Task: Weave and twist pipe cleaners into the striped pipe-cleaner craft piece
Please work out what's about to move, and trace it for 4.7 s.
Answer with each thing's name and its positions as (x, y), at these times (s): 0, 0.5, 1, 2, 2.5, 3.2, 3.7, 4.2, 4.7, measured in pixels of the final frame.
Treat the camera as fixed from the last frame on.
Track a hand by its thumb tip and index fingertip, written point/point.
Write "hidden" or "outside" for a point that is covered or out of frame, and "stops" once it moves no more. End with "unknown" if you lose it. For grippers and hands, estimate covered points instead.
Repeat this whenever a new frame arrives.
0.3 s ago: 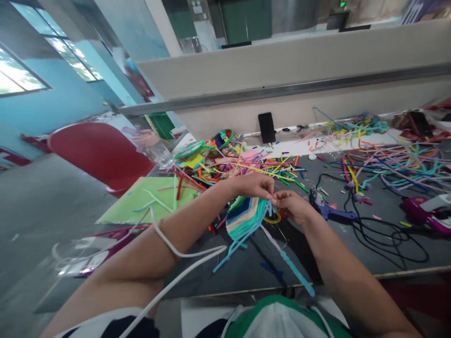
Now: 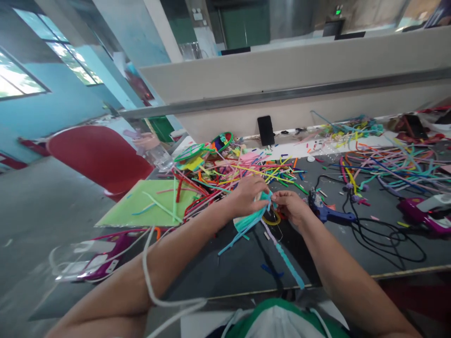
striped pipe-cleaner craft piece: (250, 217) (263, 198) (250, 226) (250, 215) (246, 215) (257, 178) (254, 183) (252, 187) (247, 184)
left hand: (269, 203)/(269, 195) (268, 208)/(271, 205) (267, 194)/(268, 197) (258, 200)/(261, 198) (252, 207)/(252, 207) (249, 212)/(252, 199) (254, 194)/(254, 191) (253, 199)/(254, 196) (248, 195)/(249, 195)
right hand: (269, 199)/(274, 202) (268, 200)/(274, 203) (265, 203)/(269, 208) (267, 201)/(273, 203) (264, 204)/(267, 206) (279, 186)/(278, 185) (277, 196)/(273, 185) (272, 193)/(269, 189) (274, 188)/(270, 190)

